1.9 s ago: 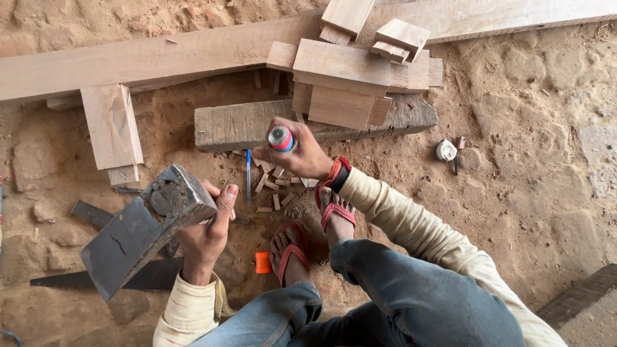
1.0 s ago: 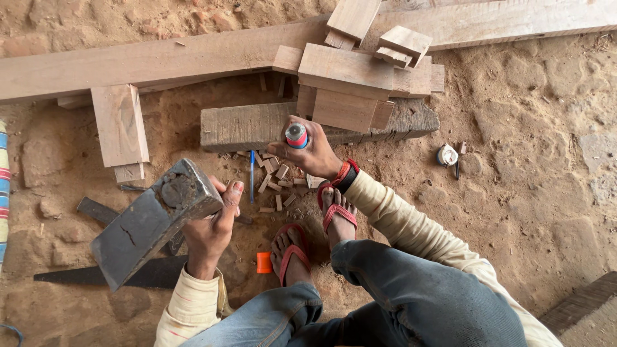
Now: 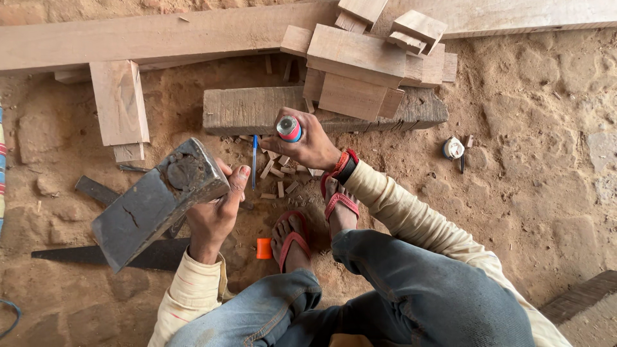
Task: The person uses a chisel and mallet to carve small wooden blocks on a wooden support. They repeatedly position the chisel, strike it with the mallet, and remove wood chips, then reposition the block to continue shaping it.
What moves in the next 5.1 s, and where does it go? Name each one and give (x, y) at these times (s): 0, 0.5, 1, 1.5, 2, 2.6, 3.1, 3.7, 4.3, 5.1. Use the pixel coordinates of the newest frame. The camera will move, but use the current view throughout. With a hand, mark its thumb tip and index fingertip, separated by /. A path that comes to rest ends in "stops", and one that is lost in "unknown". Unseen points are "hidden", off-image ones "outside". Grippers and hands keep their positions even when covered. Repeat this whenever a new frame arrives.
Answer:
steel adze hammer with dark handle: (164, 200) (162, 201) (163, 198) (169, 205) (192, 172) (174, 192) (143, 173) (192, 174) (247, 173) (247, 168)
chisel with blue and red handle: (291, 131) (295, 131) (279, 159) (306, 148) (330, 148) (323, 149) (317, 152) (315, 155) (325, 156) (337, 120)
left hand: (244, 170)/(237, 183) (242, 170)/(233, 182) (244, 169)/(235, 182) (247, 178)/(243, 185) (273, 184)/(273, 169) (272, 174)/(274, 161) (269, 172)/(269, 154) (265, 163)/(264, 143) (277, 167)/(282, 153) (277, 170)/(274, 155)
right hand: (269, 144)/(281, 138) (273, 150)/(284, 143) (266, 169)/(272, 158) (285, 161)/(294, 153) (304, 162)/(305, 149) (307, 163)/(304, 148) (297, 165)/(301, 152) (299, 172)/(301, 145) (307, 170)/(309, 128) (295, 165)/(291, 133)

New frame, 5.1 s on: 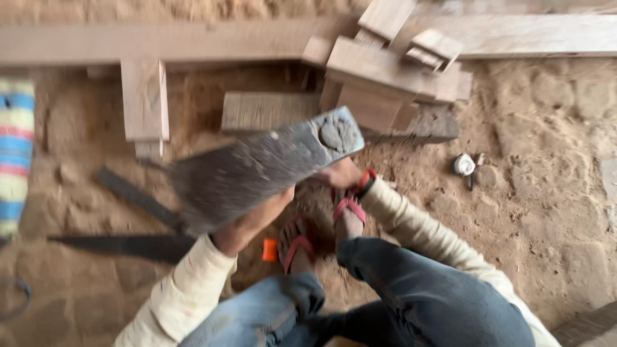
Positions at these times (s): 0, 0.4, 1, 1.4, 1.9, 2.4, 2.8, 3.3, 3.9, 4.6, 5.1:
steel adze hammer with dark handle: (265, 169) (224, 206) (214, 207) (189, 221) (72, 170) (173, 156) (137, 158) (155, 225) (151, 222) (172, 233) (169, 224)
chisel with blue and red handle: (347, 129) (351, 107) (264, 122) (243, 142) (248, 139) (244, 152) (265, 89) (341, 122) (394, 162) (395, 235) (386, 231)
small wooden block with tenons: (390, 181) (390, 181) (390, 181) (390, 181) (390, 181) (390, 181) (390, 181) (390, 181) (390, 181) (390, 181) (348, 173)
left hand: (293, 173)/(291, 159) (291, 197)/(281, 167) (280, 182)/(279, 171) (262, 169)/(253, 180) (168, 159)/(151, 160) (217, 180)/(208, 184) (216, 160)/(210, 170) (236, 178)/(224, 187) (234, 176)/(222, 188) (245, 182)/(230, 192) (245, 177)/(233, 191)
right hand: (307, 171)/(306, 140) (348, 97)/(345, 98) (257, 140)/(260, 121) (238, 163)/(238, 143) (240, 160)/(243, 140) (235, 170)/(244, 157) (264, 122)/(276, 111) (335, 138)/(350, 131) (383, 173)/(394, 162) (376, 216)/(381, 205) (393, 173)/(377, 191)

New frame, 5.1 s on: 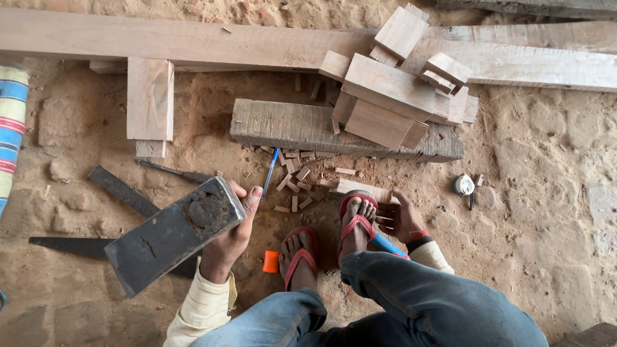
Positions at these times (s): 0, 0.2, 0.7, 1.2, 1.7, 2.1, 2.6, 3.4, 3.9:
steel adze hammer with dark handle: (177, 234) (176, 231) (163, 231) (164, 230) (178, 232) (177, 246) (186, 238) (172, 213) (178, 218)
chisel with blue and red handle: (390, 248) (390, 248) (390, 248) (390, 248) (390, 248) (390, 248) (445, 179) (336, 129) (343, 130)
small wooden block with tenons: (362, 190) (357, 191) (365, 169) (334, 186) (350, 191) stops
left hand: (258, 189)/(245, 202) (256, 186)/(244, 201) (244, 186)/(230, 194) (244, 182)/(231, 193) (259, 190)/(251, 194) (265, 195)/(249, 205) (271, 198)/(257, 207) (259, 181)/(244, 187) (263, 184)/(248, 193)
right hand: (394, 189)/(378, 207) (391, 183)/(379, 199) (375, 178)/(380, 159) (323, 194)/(330, 175) (355, 187)/(356, 169) (399, 266)/(400, 245) (439, 188)/(432, 169) (329, 141)/(318, 125) (322, 133)/(328, 124)

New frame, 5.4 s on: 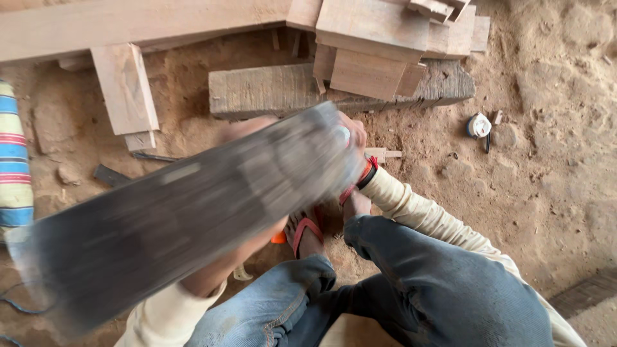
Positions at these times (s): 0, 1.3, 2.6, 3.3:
steel adze hammer with dark handle: (198, 207) (282, 137) (164, 187) (159, 169)
small wooden block with tenons: (374, 154) (374, 154) (343, 148) (326, 139)
left hand: (279, 191)/(274, 163) (313, 157)/(308, 142) (238, 149)/(229, 140) (234, 138)/(230, 133)
right hand: (326, 152)/(333, 119) (322, 147)/(329, 146) (346, 136)/(345, 116) (348, 160)/(335, 129)

